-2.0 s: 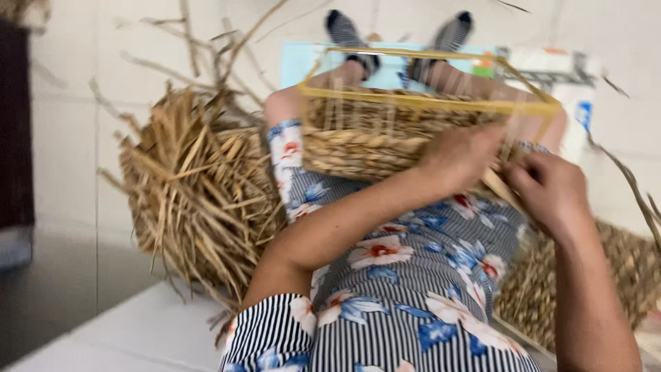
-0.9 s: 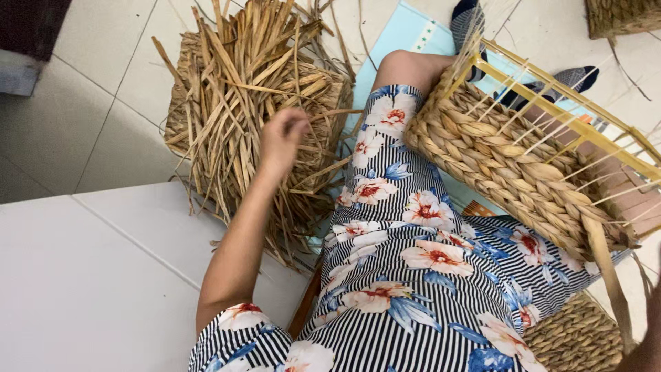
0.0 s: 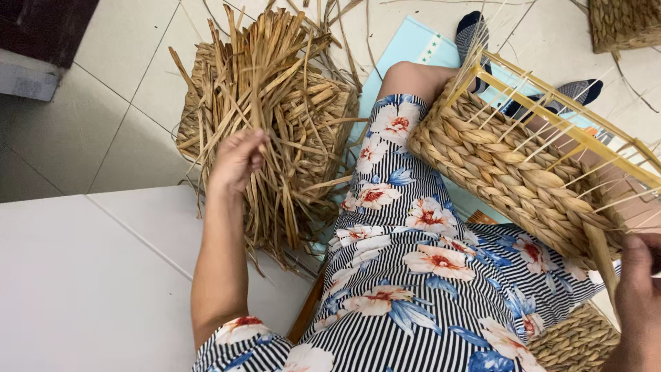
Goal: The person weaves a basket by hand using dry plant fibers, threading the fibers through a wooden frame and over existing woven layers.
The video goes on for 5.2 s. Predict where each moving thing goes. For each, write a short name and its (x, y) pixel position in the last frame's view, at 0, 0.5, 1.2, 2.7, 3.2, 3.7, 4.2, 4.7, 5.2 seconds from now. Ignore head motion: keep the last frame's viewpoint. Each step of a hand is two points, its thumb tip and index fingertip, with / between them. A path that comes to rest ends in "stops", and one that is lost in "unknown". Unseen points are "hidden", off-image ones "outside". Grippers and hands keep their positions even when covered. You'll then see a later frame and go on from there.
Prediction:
partly woven basket with yellow frame: (532, 165) (532, 165) (532, 165) (501, 153) (496, 155) (484, 149) (483, 147) (487, 145) (483, 141)
long dry fiber strand: (255, 109) (378, 164) (533, 189) outside outside (630, 223) (583, 289) (642, 269) outside
left hand: (259, 131)/(262, 139) (424, 187)/(426, 182) (394, 112)/(397, 106) (606, 228)/(628, 221) (591, 229)/(594, 224) (598, 222)/(603, 214) (605, 225)/(597, 221) (602, 236)/(601, 231) (600, 225)/(594, 217)
right hand: (631, 250)/(626, 252) (469, 222)/(478, 205) (636, 274)/(642, 263) (603, 263)/(622, 259) outside (608, 246)/(600, 244) (606, 257)/(606, 261) (590, 265)/(601, 262) (598, 243)/(613, 249)

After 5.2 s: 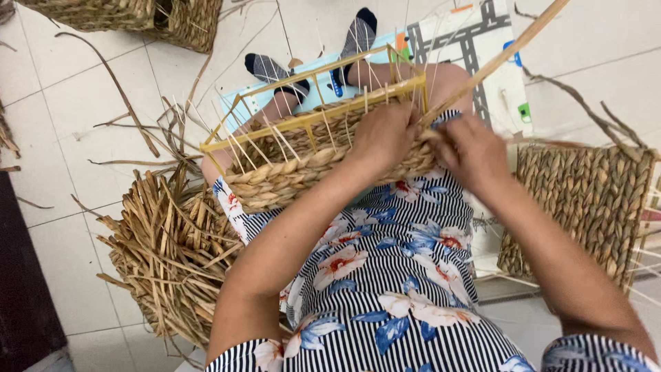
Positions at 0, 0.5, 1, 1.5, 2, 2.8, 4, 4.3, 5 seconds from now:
partly woven basket with yellow frame: (322, 136) (327, 139) (329, 141) (327, 142) (327, 138) (347, 154) (336, 140) (336, 138) (330, 140)
long dry fiber strand: (496, 64) (460, 50) (443, 100) (487, 114) (564, 101) (490, 76) (338, 204) (330, 159) (339, 169)
left hand: (419, 131)/(413, 129) (421, 133)/(415, 130) (425, 132)/(423, 134) (425, 134)/(422, 134) (450, 114)/(452, 115) (347, 172)/(347, 160) (281, 185)/(278, 180) (294, 178)/(291, 178) (306, 177)/(305, 166)
right hand: (428, 146)/(441, 141) (427, 113)/(428, 101) (469, 110)/(467, 107) (519, 87)/(523, 74) outside (473, 88)/(455, 101) (299, 185)/(297, 179) (328, 177)/(315, 134) (340, 206)/(343, 195)

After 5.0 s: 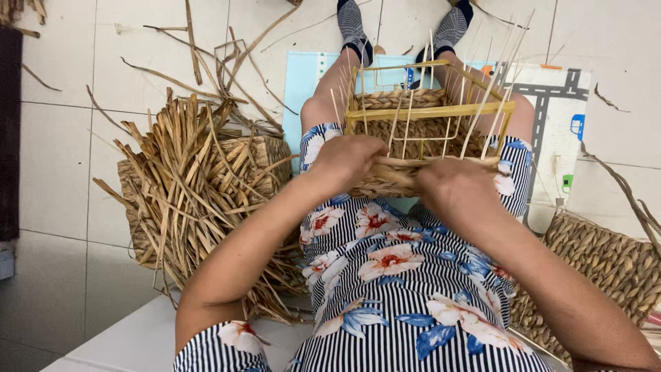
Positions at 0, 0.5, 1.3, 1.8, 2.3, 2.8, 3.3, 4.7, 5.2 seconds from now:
partly woven basket with yellow frame: (426, 132) (426, 130) (425, 129) (428, 128) (423, 130) (419, 140) (423, 130) (397, 133) (397, 133)
long dry fiber strand: (405, 163) (467, 124) (423, 200) (430, 163) (390, 216) (361, 255) (259, 272) stops
long dry fiber strand: hidden hidden hidden hidden hidden hidden hidden (331, 221) (360, 192)
left hand: (378, 159)/(382, 148) (380, 164)/(376, 158) (386, 152)/(383, 142) (396, 163)/(398, 160) (394, 152)/(395, 148) (401, 155)/(405, 149) (364, 154)/(364, 140) (299, 209)/(300, 206) (291, 189)/(295, 188)
right hand: (411, 199)/(419, 189) (393, 163)/(390, 142) (429, 175)/(441, 173) (435, 160)/(429, 154) (405, 175)/(406, 170) (458, 162)/(464, 161) (469, 158)/(494, 164) (367, 233)/(358, 229) (436, 200)/(429, 195)

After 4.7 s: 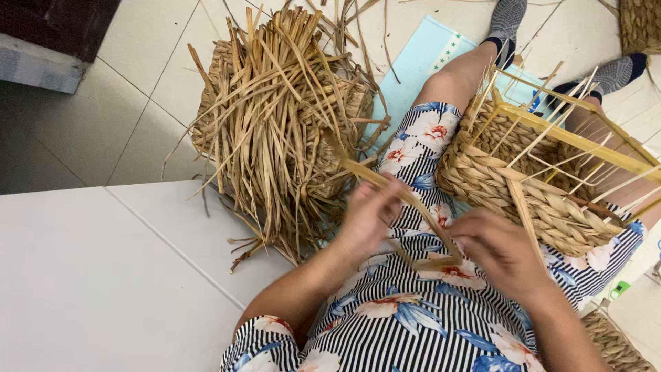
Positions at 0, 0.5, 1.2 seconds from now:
long dry fiber strand: (423, 212) (460, 199) (607, 243)
left hand: (394, 183)/(397, 182) (397, 161)/(402, 162) (493, 203)/(498, 197)
right hand: (457, 242)/(451, 233) (528, 245)/(522, 237) (578, 249)/(599, 217)

